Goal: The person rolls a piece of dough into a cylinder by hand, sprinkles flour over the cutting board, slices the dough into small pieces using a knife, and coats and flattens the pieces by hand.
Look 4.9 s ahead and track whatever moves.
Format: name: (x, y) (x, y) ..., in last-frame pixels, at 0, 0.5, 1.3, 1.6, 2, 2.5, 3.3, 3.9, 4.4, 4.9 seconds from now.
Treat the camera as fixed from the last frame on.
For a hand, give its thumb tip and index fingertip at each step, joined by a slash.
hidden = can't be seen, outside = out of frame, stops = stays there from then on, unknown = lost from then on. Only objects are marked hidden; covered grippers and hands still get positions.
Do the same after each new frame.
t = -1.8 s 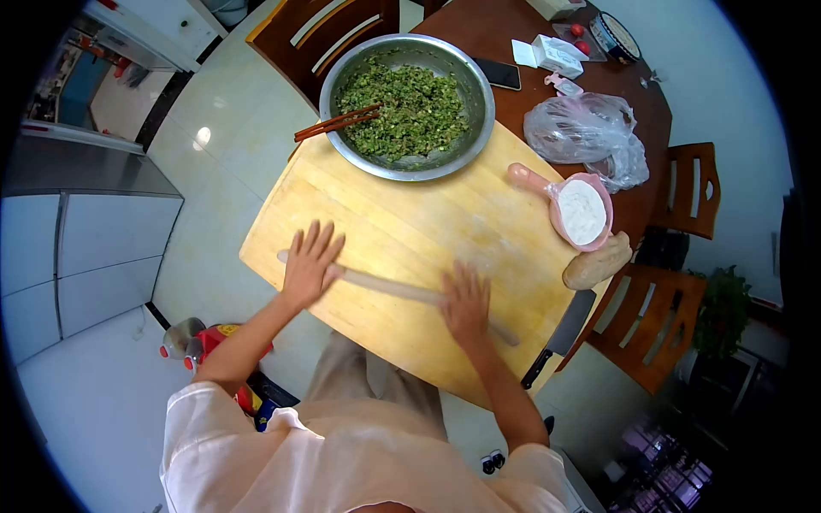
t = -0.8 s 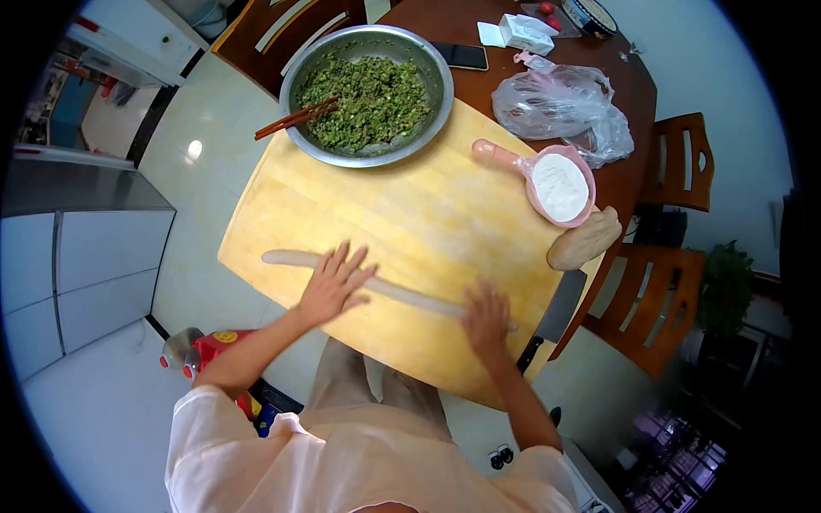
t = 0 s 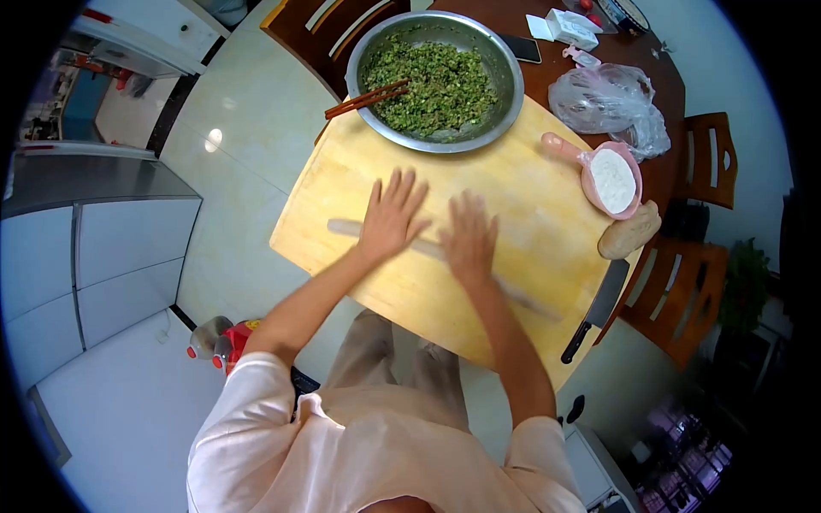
long rope of dough: (440, 254) (443, 246) (448, 307) (477, 252) (469, 286) (468, 301) (460, 288) (444, 299) (444, 299) (451, 291)
left hand: (425, 229)/(423, 191) (400, 204)/(391, 165) (356, 282)/(357, 245) (422, 210)/(419, 174) (436, 297)/(445, 260) (400, 298)/(412, 269) (476, 324)/(490, 296) (428, 338)/(430, 328) (429, 333)/(434, 324) (456, 306)/(469, 268)
right hand: (436, 241)/(449, 208) (477, 232)/(495, 205) (493, 324)/(507, 299) (531, 238)/(547, 213) (519, 316)/(532, 289) (527, 354)/(539, 332) (604, 198)/(613, 186) (543, 207)/(541, 198) (542, 253)/(543, 239) (467, 299)/(480, 270)

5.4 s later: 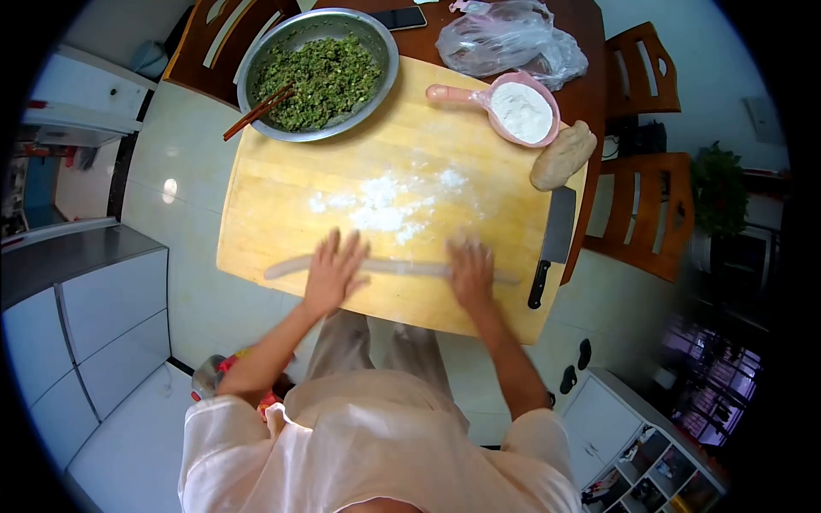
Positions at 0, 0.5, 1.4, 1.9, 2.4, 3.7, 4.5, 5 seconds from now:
long rope of dough: (393, 267) (391, 283) (389, 257) (387, 264) (385, 268) (383, 249) (390, 254) (393, 254)
cleaver with black handle: (555, 240) (555, 240) (555, 240) (555, 240) (555, 240) (563, 239) (511, 280) (511, 291)
left hand: (365, 279)/(361, 243) (378, 307)/(384, 273) (341, 275)/(338, 241) (388, 292)/(372, 248) (367, 296)/(363, 255) (471, 266)/(479, 248) (485, 263)/(491, 252) (484, 267)/(494, 256)
right hand: (445, 268)/(449, 239) (481, 298)/(488, 272) (384, 259)/(391, 224) (374, 278)/(377, 246) (388, 280)/(397, 247) (537, 269)/(561, 250) (503, 322)/(509, 304) (505, 337)/(510, 320)

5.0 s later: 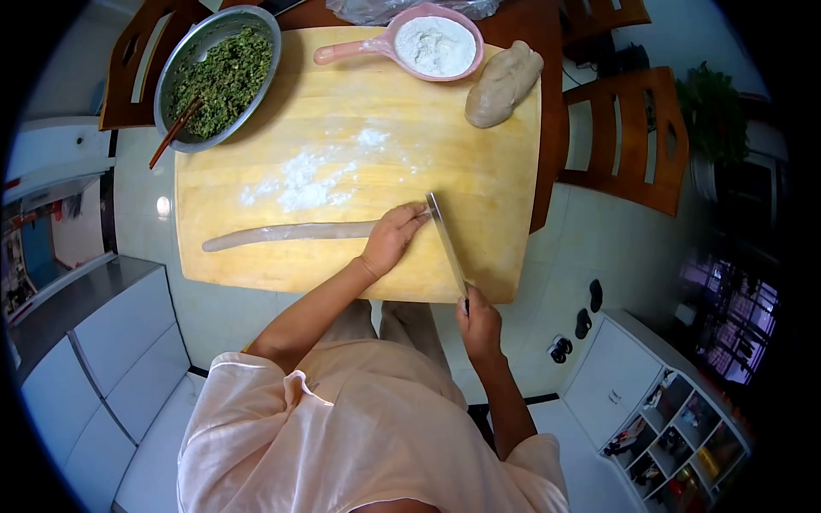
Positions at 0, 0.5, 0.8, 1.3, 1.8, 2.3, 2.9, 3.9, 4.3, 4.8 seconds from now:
long rope of dough: (321, 231) (322, 228) (322, 228) (318, 231) (317, 231) (317, 231) (306, 226) (303, 227) stops
cleaver with black handle: (449, 250) (445, 244) (426, 204) (443, 242) (432, 261) (424, 224) (425, 243) (427, 210) (413, 256) (404, 211)
left hand: (420, 226)/(428, 213) (418, 223)/(427, 212) (414, 223)/(423, 208) (408, 240)/(417, 226) (410, 243)/(418, 232) (411, 239)/(416, 231) (401, 217)/(402, 210) (389, 228)/(394, 217) (393, 241)/(397, 232) (391, 232)/(392, 225)
right hand: (459, 301)/(464, 282) (454, 295)/(459, 277) (439, 256)/(444, 245) (452, 296)/(456, 277) (437, 315)/(445, 297) (431, 278)/(438, 269) (434, 297)/(440, 280) (436, 266)/(440, 256) (420, 309)/(427, 293) (415, 263)/(423, 255)

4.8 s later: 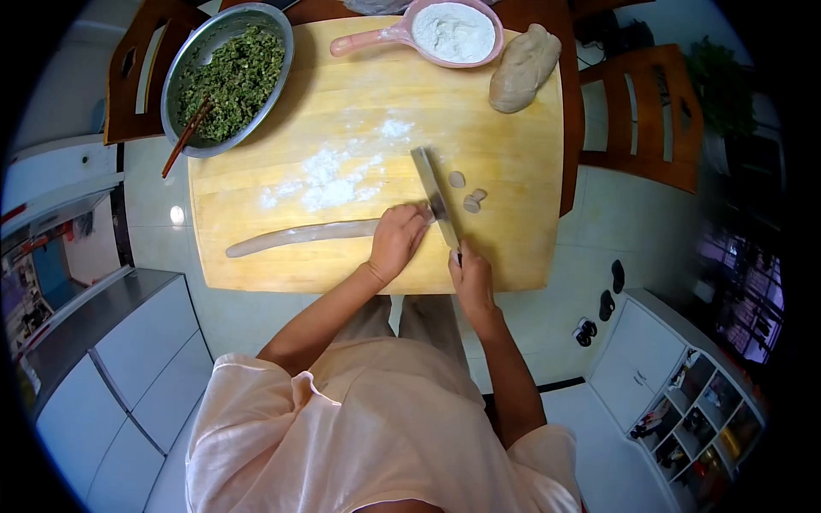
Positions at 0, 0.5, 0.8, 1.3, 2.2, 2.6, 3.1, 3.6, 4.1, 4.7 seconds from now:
long rope of dough: (330, 231) (324, 227) (321, 227) (319, 228) (320, 231) (313, 228) stops
cleaver with black handle: (436, 203) (441, 231) (438, 230) (439, 193) (420, 217) (431, 230) (419, 230) (426, 202) (419, 257) (405, 235)
left hand: (425, 224)/(425, 217) (416, 207)/(412, 204) (416, 206)/(411, 204) (406, 216)/(407, 209) (410, 228)/(408, 223) (397, 214)/(396, 203) (397, 209)/(393, 206) (392, 227)/(394, 217) (394, 238)/(395, 233) (392, 237)/(392, 233)
right hand: (450, 255)/(457, 246) (458, 285)/(462, 271) (455, 281)/(458, 269) (452, 247)/(457, 240) (434, 268)/(442, 259) (446, 283)/(449, 272) (436, 283)/(441, 272) (438, 253)/(443, 250) (429, 310)/(433, 301) (408, 288)/(413, 282)

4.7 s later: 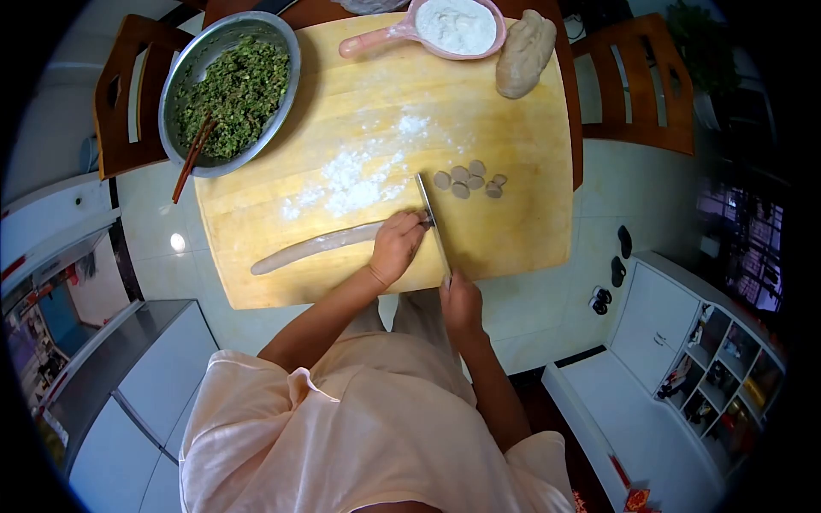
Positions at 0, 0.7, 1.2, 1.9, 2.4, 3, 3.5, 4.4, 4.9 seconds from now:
long rope of dough: (340, 237) (331, 237) (330, 238) (332, 248) (328, 246) (324, 244) (324, 246) stops
cleaver with black handle: (435, 228) (435, 241) (420, 211) (431, 264) (422, 213) (423, 253) (410, 219) (412, 253) (421, 236)
left hand: (424, 231)/(424, 227) (409, 215)/(407, 207) (410, 219)/(411, 213) (409, 245)/(410, 240) (406, 237)/(405, 232) (397, 221)/(394, 217) (397, 231)/(398, 227) (392, 246)/(395, 240) (381, 227)/(380, 216)
right hand: (445, 279)/(448, 272) (452, 295)/(454, 286) (440, 262)/(445, 258) (441, 313)/(446, 305) (433, 265)/(439, 261) (438, 303)/(442, 293) (428, 270)/(434, 263) (426, 303)/(431, 297) (433, 288)/(437, 283)

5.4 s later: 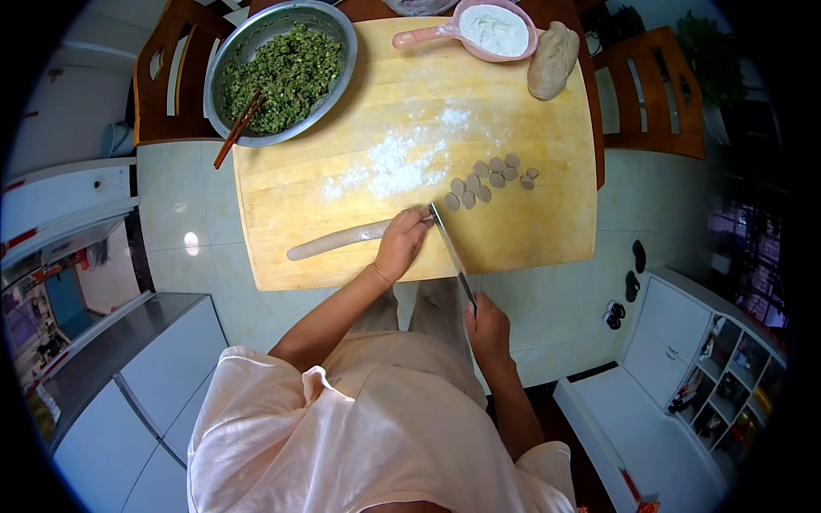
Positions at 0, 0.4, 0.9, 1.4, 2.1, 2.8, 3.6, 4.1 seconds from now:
long rope of dough: (362, 232) (361, 231) (359, 240) (357, 241) (358, 252) (353, 248) (347, 243) (348, 254)
cleaver with black handle: (454, 255) (442, 233) (449, 242) (438, 243) (440, 267) (438, 230) (413, 229) (423, 251)
left hand: (427, 230)/(430, 222) (425, 224)/(427, 219) (421, 233)/(421, 228) (422, 234)/(421, 232) (416, 254)/(419, 247) (407, 239)/(408, 233) (402, 229)/(400, 225) (400, 250)/(399, 247)
right hand: (468, 304)/(472, 298) (457, 281)/(461, 277) (464, 293)/(467, 285) (452, 292)/(457, 288) (457, 316)/(460, 310) (450, 280)/(453, 273) (430, 275)/(437, 271) (442, 301)/(445, 294)

